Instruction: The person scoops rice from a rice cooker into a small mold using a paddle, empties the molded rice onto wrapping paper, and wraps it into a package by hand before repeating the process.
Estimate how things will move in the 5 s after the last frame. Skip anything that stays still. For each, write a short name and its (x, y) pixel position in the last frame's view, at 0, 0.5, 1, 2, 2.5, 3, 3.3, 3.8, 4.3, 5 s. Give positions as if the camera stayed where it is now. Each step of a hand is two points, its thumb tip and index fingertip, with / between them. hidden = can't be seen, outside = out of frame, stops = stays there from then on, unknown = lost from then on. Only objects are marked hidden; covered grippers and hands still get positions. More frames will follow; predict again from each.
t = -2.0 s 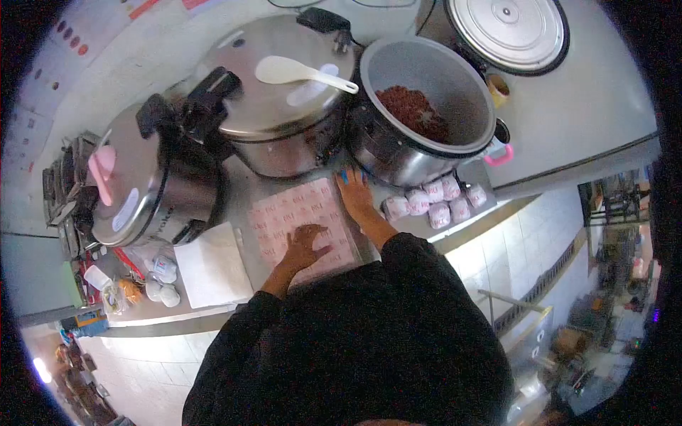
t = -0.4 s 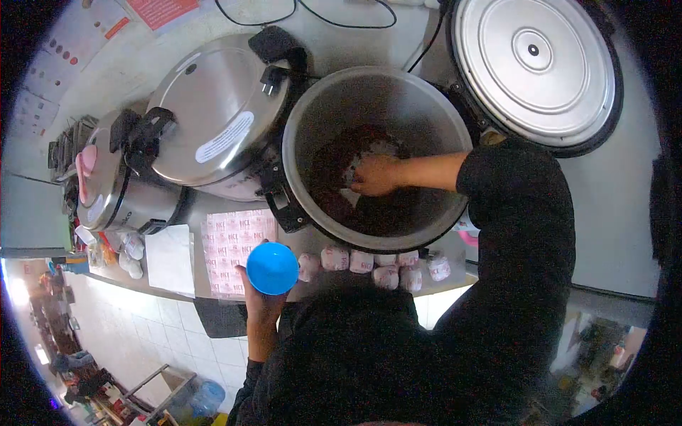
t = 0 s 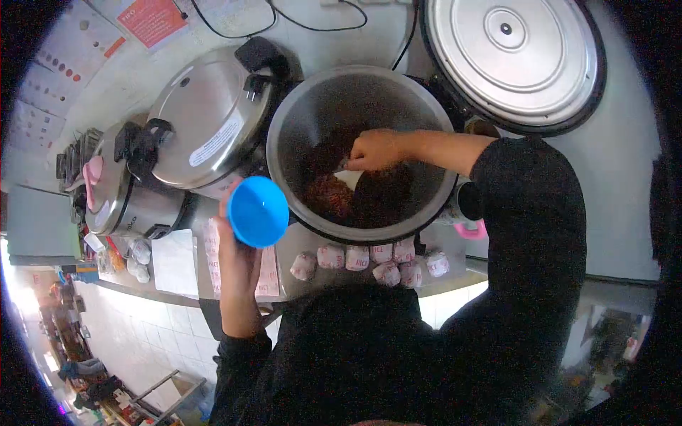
small blue mold: (258, 212) (325, 152) (337, 127) (229, 236) (295, 160) (339, 132) (338, 132) (331, 141) (309, 132) (315, 145)
white rice paddle: (348, 177) (374, 114) (358, 118) (337, 183) (381, 125) (349, 134) (350, 130) (333, 144) (376, 140) (316, 155)
molded red rice portion: (328, 195) (348, 121) (337, 123) (231, 236) (298, 158) (342, 119) (342, 131) (328, 111) (308, 131) (313, 124)
left hand: (207, 216)/(237, 186) (298, 133)/(311, 129) (301, 114)/(334, 105) (199, 232)/(226, 212) (256, 144)/(293, 136) (315, 114)/(349, 117) (308, 113)/(341, 115) (289, 113)/(322, 106) (272, 113)/(297, 104) (275, 135)/(293, 120)
right hand: (350, 169)/(363, 167) (385, 113)/(407, 122) (403, 161)/(406, 153) (339, 175)/(348, 174) (391, 121)/(400, 123) (371, 187)/(373, 178) (398, 168)/(404, 166) (376, 145)/(380, 169) (417, 131)/(430, 145) (347, 179)/(348, 176)

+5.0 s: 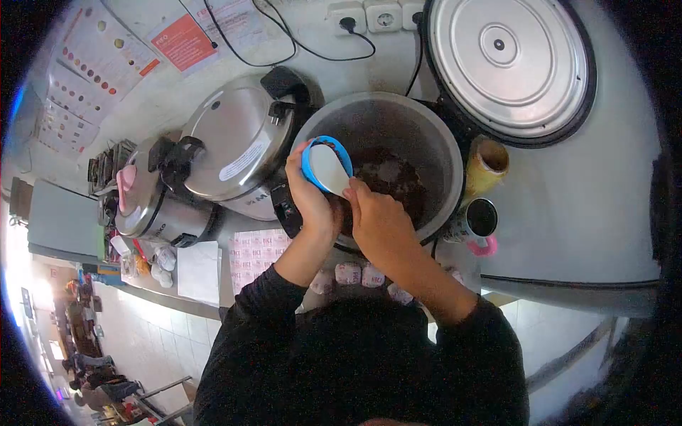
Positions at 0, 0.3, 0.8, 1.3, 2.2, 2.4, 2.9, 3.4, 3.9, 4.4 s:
small blue mold: (326, 164) (327, 163) (294, 182) (214, 253) (255, 272) (251, 271) (307, 253) stops
white rice paddle: (334, 176) (365, 163) (376, 173) (222, 156) stops
pink printed wrapping paper: (259, 257) (259, 257) (259, 257) (259, 257) (259, 257) (259, 257) (203, 277) (216, 276) stops
molded red rice portion: (326, 146) (329, 163) (295, 181) (215, 253) hidden hidden (247, 269) stops
left hand: (293, 155)/(309, 143) (294, 152)/(313, 139) (261, 183)/(278, 166) (195, 252)/(203, 241) (242, 306)/(244, 299) (242, 305)/(245, 299) (241, 303)/(244, 297) (230, 282)/(231, 279) (233, 284)/(235, 278) (237, 271)/(237, 267)
right hand: (353, 193)/(356, 191) (389, 178)/(386, 181) (385, 192)/(393, 172) (224, 179)/(223, 166) (250, 282)/(250, 269) (245, 281)/(250, 266) (267, 286)/(266, 272) (268, 282)/(270, 279) (268, 282)/(274, 278) (270, 277)/(276, 274)

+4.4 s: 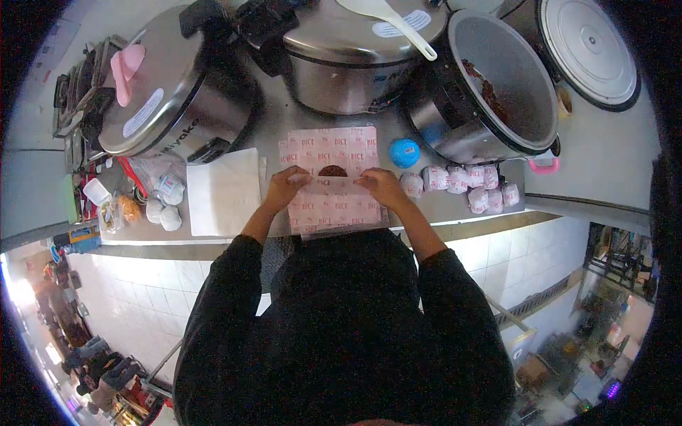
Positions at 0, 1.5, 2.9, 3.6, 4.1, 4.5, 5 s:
left hand: (311, 179)/(307, 175) (354, 210)/(350, 178) (337, 196)/(326, 170) (347, 212)/(337, 182) (346, 186)/(314, 167) (344, 182)/(316, 168) (324, 193)/(315, 180)
right hand: (358, 184)/(362, 180) (353, 155)/(351, 139) (345, 163)/(345, 150) (350, 143)/(355, 127) (355, 150)/(351, 141) (359, 187)/(351, 182) (357, 195)/(350, 189)

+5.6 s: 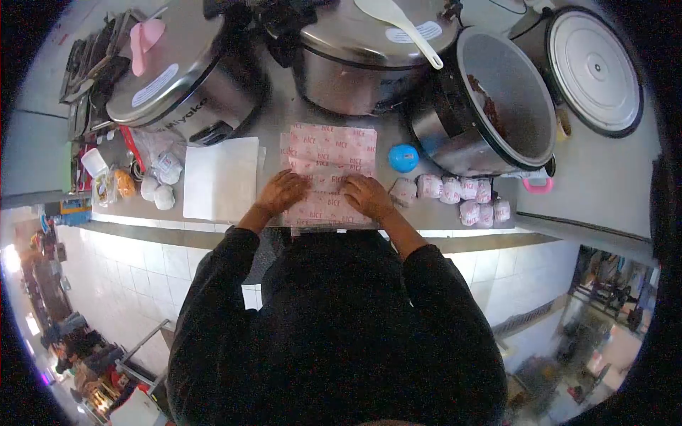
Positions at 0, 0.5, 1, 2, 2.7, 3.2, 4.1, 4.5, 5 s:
small blue mold: (403, 158) (403, 158) (403, 158) (403, 158) (403, 158) (403, 158) (359, 213) (331, 246) (377, 218)
white rice paddle: (400, 21) (400, 21) (400, 21) (400, 21) (400, 21) (400, 21) (400, 21) (394, 17) (502, 85)
pink printed wrapping paper: (326, 179) (328, 175) (331, 169) (332, 172) (352, 191) (424, 208) (444, 212) stops
left hand: (300, 194)/(308, 186) (305, 185)/(311, 179) (312, 163)/(314, 152) (323, 178)/(319, 169) (345, 168)/(357, 184) (418, 172)/(426, 177) (132, 201)/(281, 93) (330, 221)/(356, 208) (392, 193)/(412, 193)
right hand: (350, 195)/(346, 188) (345, 181)/(348, 173) (342, 170)/(351, 163) (343, 193)/(345, 183) (378, 204)/(372, 190) (431, 208)/(433, 209) (376, 152)/(385, 133) (418, 44)/(429, 29) (516, 89)/(513, 85)

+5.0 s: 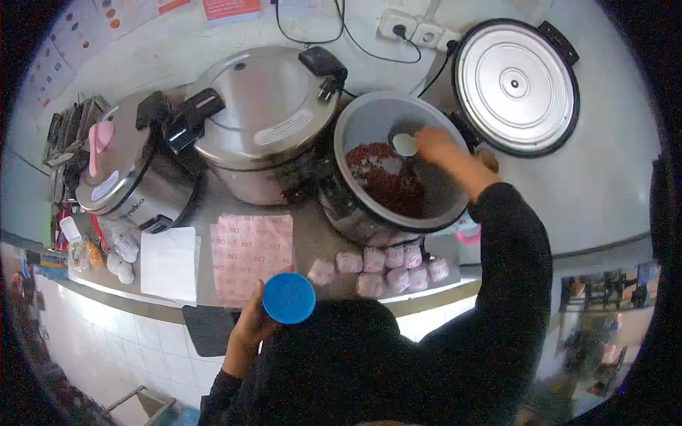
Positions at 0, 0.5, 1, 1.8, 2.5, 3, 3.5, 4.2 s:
small blue mold: (289, 298) (296, 287) (312, 247) (378, 139) (340, 138) (273, 247) (303, 223) (373, 149)
white rice paddle: (408, 145) (388, 183) (387, 185) (441, 120) (436, 113) (364, 174) (389, 186) (440, 138)
molded red rice portion: hidden hidden (376, 196) (431, 119) (388, 129) (315, 220) (343, 199) (416, 136)
left hand: (260, 282)/(292, 278) (277, 273)/(303, 266) (314, 220)/(329, 206) (412, 119)/(424, 121) (367, 120)/(387, 114) (284, 204)/(314, 190) (308, 185)/(336, 175) (399, 126)/(412, 126)
right hand: (421, 145)/(419, 141) (393, 176)/(393, 173) (388, 178)/(390, 178) (460, 149)/(461, 144) (460, 133)/(459, 130) (373, 169)/(374, 166) (395, 183)/(395, 181) (452, 169)/(453, 167)

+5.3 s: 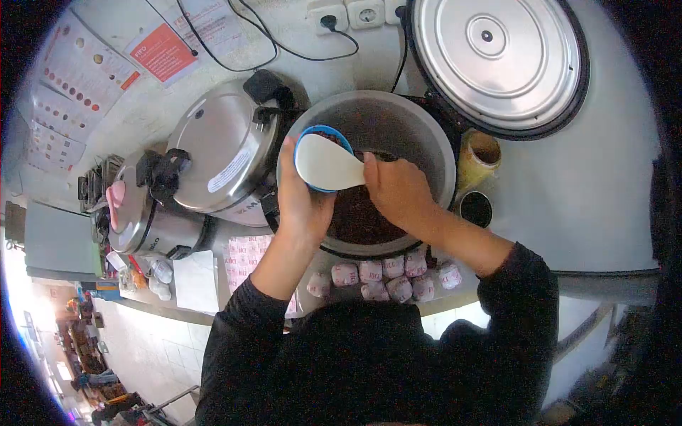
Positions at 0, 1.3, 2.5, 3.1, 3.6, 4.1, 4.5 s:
small blue mold: (323, 159) (111, 307) (169, 301) (181, 295) stops
white rice paddle: (337, 166) (214, 162) stops
pink printed wrapping paper: (248, 261) (248, 261) (251, 279) (253, 274) stops
molded red rice portion: (328, 138) (195, 257) hidden (251, 272) stops
left hand: (285, 142)/(316, 132) (177, 262)/(181, 251) (238, 307)/(238, 304) (229, 283)/(228, 276) (236, 279)/(233, 275) (254, 307)/(252, 286) (260, 306)/(258, 282)
right hand: (362, 160)/(374, 183) (191, 217)/(187, 205) (239, 289)/(235, 273) (270, 283)/(273, 278) (269, 280)/(269, 274) (264, 278)/(263, 268) (266, 262)/(265, 244)

